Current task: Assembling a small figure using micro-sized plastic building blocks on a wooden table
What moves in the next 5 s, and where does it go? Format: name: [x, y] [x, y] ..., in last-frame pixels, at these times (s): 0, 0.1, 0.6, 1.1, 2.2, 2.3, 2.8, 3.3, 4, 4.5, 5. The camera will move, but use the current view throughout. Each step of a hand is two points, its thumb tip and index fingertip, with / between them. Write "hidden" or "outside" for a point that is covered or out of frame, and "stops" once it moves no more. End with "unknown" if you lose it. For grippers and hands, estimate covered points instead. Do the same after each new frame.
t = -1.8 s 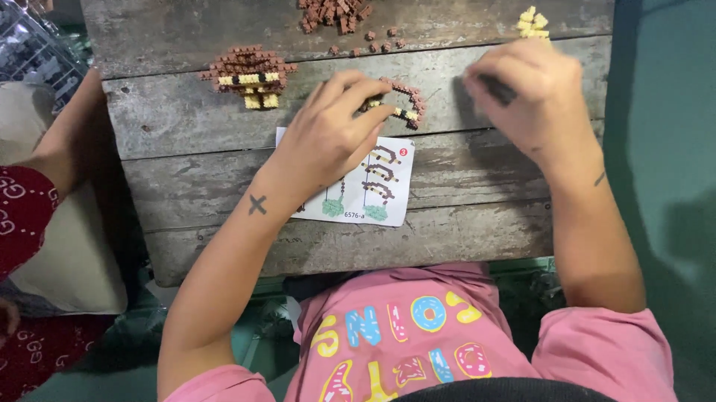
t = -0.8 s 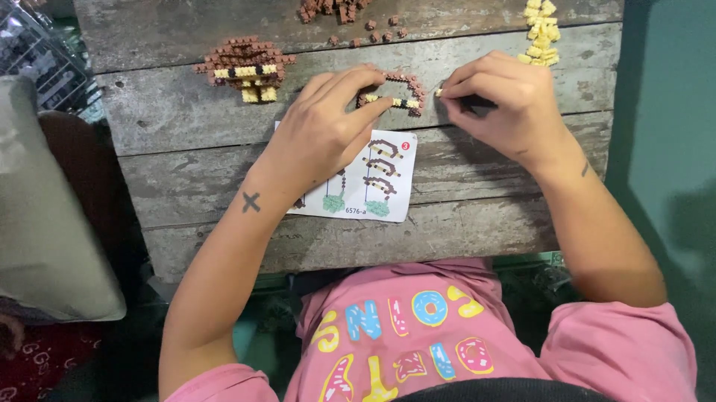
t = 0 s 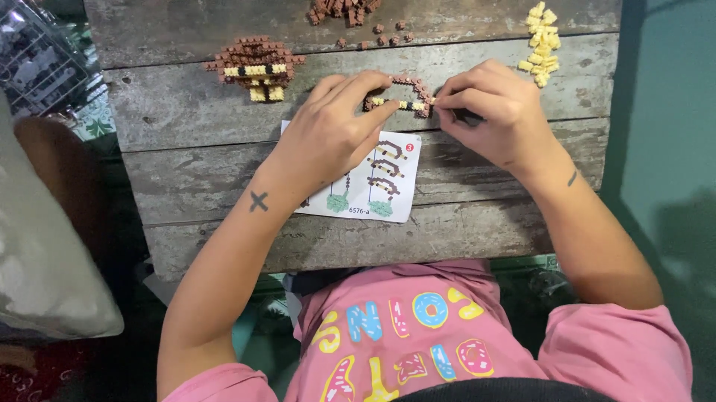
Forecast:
arch-shaped block layer: [401, 96] [400, 97] [401, 97] [401, 96] [398, 97] [398, 97] [395, 96] [392, 95] [392, 96] [397, 98] [416, 86]
small yellow block: [432, 100] [431, 101] [432, 101] [433, 101] [431, 100] [431, 101] [430, 101] [432, 98] [431, 99] [431, 100] [455, 97]
small brown block: hidden hidden hidden hidden hidden hidden hidden [444, 98] [443, 98] [441, 98] [466, 97]
left hand: [378, 121]/[396, 102] [377, 121]/[395, 103] [377, 120]/[395, 102] [377, 120]/[395, 103] [379, 123]/[395, 104] [379, 123]/[395, 104] [371, 121]/[390, 104] [375, 123]/[394, 101] [376, 124]/[393, 103] [380, 124]/[391, 104] [379, 95]/[401, 75]
right hand: [436, 99]/[445, 108] [438, 100]/[444, 109] [440, 101]/[445, 107] [442, 99]/[447, 108] [441, 98]/[444, 109] [436, 103]/[440, 106] [416, 43]/[412, 40] [443, 100]/[452, 103] [440, 101]/[448, 103] [448, 105]/[449, 107] [533, 12]/[539, 14]

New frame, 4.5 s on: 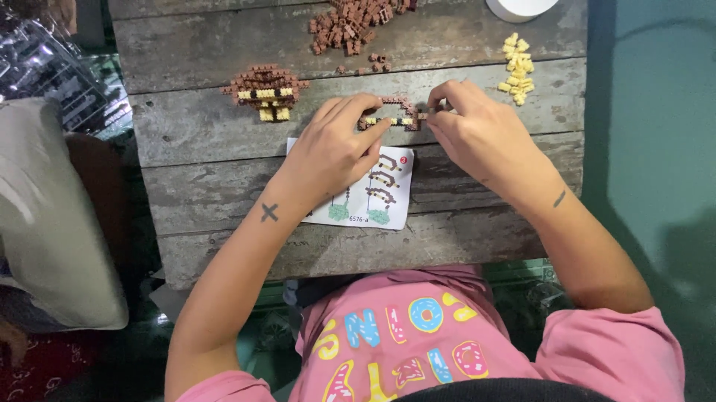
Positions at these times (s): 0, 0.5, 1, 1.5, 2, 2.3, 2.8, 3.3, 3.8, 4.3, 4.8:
arch-shaped block layer: [390, 114] [407, 104] [407, 104] [407, 104] [407, 104] [407, 104] [407, 104] [407, 104] [407, 104] [405, 111] [407, 110]
small yellow block: [422, 116] [443, 114] [443, 114] [443, 114] [443, 114] [443, 114] [443, 114] [443, 114] [443, 114] hidden hidden
small brown block: [431, 115] [454, 114] [454, 114] [454, 114] [454, 114] [454, 114] [454, 114] [454, 114] [454, 114] hidden hidden
small yellow block: hidden hidden hidden [441, 76] [407, 117] [408, 118] [405, 117] [387, 114] [373, 111] stops
left hand: [377, 139]/[386, 121] [375, 114]/[395, 95] [354, 74]/[367, 70] [383, 90]/[387, 82] [401, 115]/[400, 106] [403, 115]/[401, 103] [400, 114]/[399, 104] [398, 112]/[398, 103] [364, 110]/[371, 107] stops
right hand: [438, 121]/[439, 123] [510, 40]/[516, 42] [480, 41]/[483, 39] [439, 81]/[446, 83] [404, 115]/[407, 124] [406, 115]/[408, 125] [404, 115]/[408, 124] [400, 115]/[404, 119] [493, 67]/[459, 63] [399, 126]/[395, 98] [400, 125]/[396, 95]

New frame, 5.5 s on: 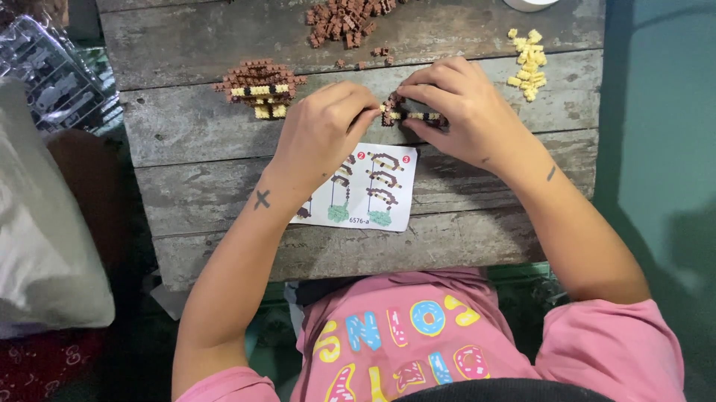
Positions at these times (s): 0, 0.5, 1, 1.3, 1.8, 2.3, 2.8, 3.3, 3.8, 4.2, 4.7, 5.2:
brown and yellow block figure: [261, 88] [261, 88] [261, 88] [261, 88] [261, 88] [261, 88] [261, 88] [331, 90] [341, 94] [347, 92] [348, 96] [351, 88]
arch-shaped block layer: [411, 109] [409, 110] [409, 111] [410, 110] [411, 111] [417, 109] [414, 107] [352, 91] [314, 90] [320, 88] [330, 93] hidden
small yellow block: [383, 108] [383, 108] [381, 109] [381, 110] [381, 109] [382, 109] [382, 108] [339, 94] hidden hidden hidden hidden
left hand: [375, 111]/[374, 107] [374, 111]/[373, 109] [371, 115]/[372, 111] [370, 113]/[370, 110] [356, 108]/[368, 107] [375, 109]/[377, 120] [259, 118]/[251, 54] [328, 111]/[330, 44] [324, 105]/[327, 65] [323, 107]/[324, 66] [322, 92]/[326, 68] [359, 111]/[348, 81]
right hand: [403, 118]/[399, 92] [403, 116]/[398, 92] [403, 117]/[397, 93] [404, 116]/[399, 92] [406, 115]/[398, 91] [406, 111]/[397, 93] [424, 118]/[418, 84] [394, 95]/[382, 56] [358, 107]/[356, 67] [375, 99]/[375, 80] [381, 104]/[376, 73] [378, 102]/[391, 90]

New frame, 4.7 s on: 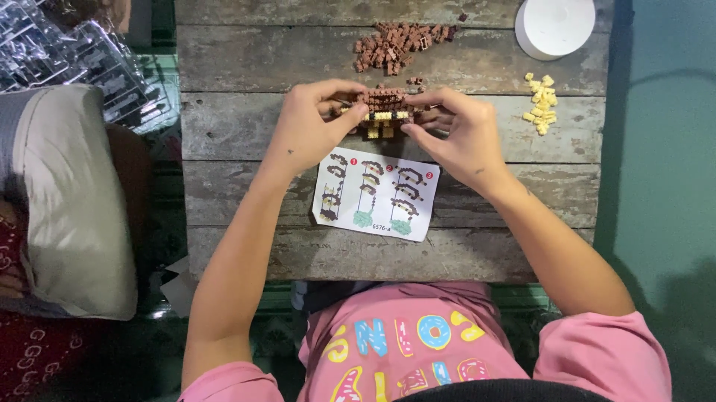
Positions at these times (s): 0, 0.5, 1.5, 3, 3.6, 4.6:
brown and yellow block figure: [381, 114] [389, 106] [386, 112] [401, 99] [416, 113] [404, 89]
left hand: [360, 108]/[365, 89] [396, 126]/[388, 100] [406, 137]/[395, 118] [394, 129]/[378, 103] [406, 145]/[392, 108] [372, 111]/[359, 102]
right hand: [409, 124]/[409, 97] [410, 120]/[423, 111] [407, 130]/[411, 121] [422, 113]/[438, 94] [408, 140]/[430, 68] [434, 114]/[449, 98]

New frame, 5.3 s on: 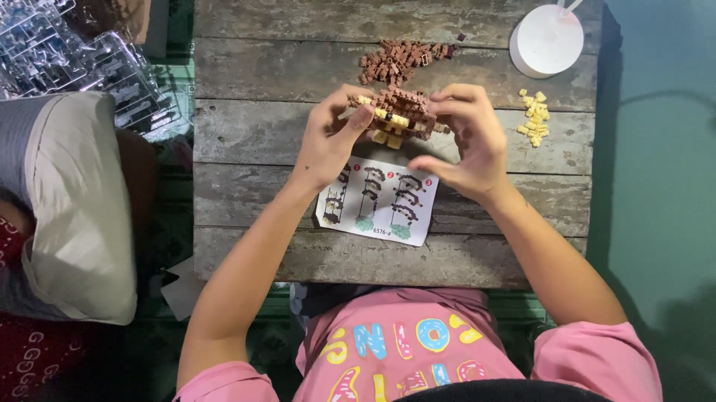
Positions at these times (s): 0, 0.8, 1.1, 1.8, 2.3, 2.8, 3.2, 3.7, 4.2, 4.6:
brown and yellow block figure: [395, 116] [404, 134] [402, 138] [406, 133] [405, 142] [405, 140] [409, 140] [409, 141] [406, 142] [344, 102]
left hand: [368, 105]/[376, 103] [401, 172]/[397, 111] [393, 162]/[390, 112] [398, 163]/[386, 109] [384, 138]/[390, 123] [384, 130]/[390, 119] [391, 136]/[392, 119] [389, 135]/[393, 122] [387, 137]/[392, 126] [321, 105]/[318, 88]
right hand: [408, 151]/[434, 99] [408, 152]/[432, 111] [429, 132]/[428, 119] [407, 170]/[425, 105] [407, 150]/[417, 122] [414, 143]/[418, 122] [417, 141]/[425, 122] [412, 146]/[423, 120] [412, 147]/[419, 122] [440, 102]/[443, 81]

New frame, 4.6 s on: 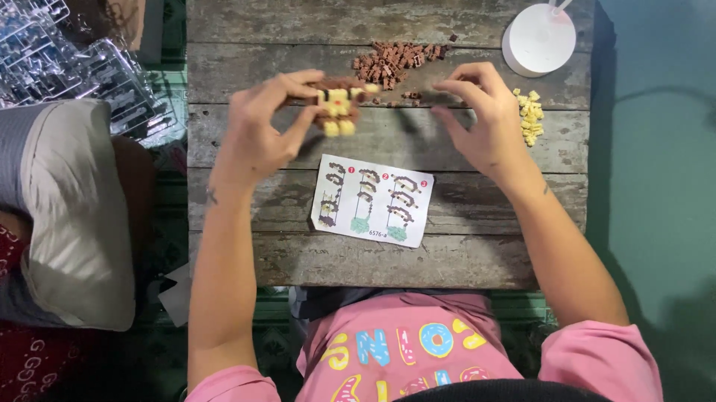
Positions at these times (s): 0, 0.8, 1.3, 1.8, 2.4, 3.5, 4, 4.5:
brown and yellow block figure: [338, 106] [306, 97] [287, 75] stops
small brown block: hidden hidden hidden hidden hidden [412, 132] [395, 126] [395, 126]
left hand: [315, 110]/[311, 93] [287, 104]/[275, 104] [265, 88]/[257, 86] [350, 111]/[362, 101] [357, 92]/[369, 104] [384, 132]/[384, 136] [380, 132]/[387, 131] [379, 131]/[388, 130]
right hand: [434, 104]/[436, 83] [410, 98]/[408, 91] [424, 85]/[419, 83] [415, 85]/[416, 72] [423, 93]/[421, 88] [421, 140]/[419, 137] [401, 131]/[400, 133] [403, 132]/[400, 133]

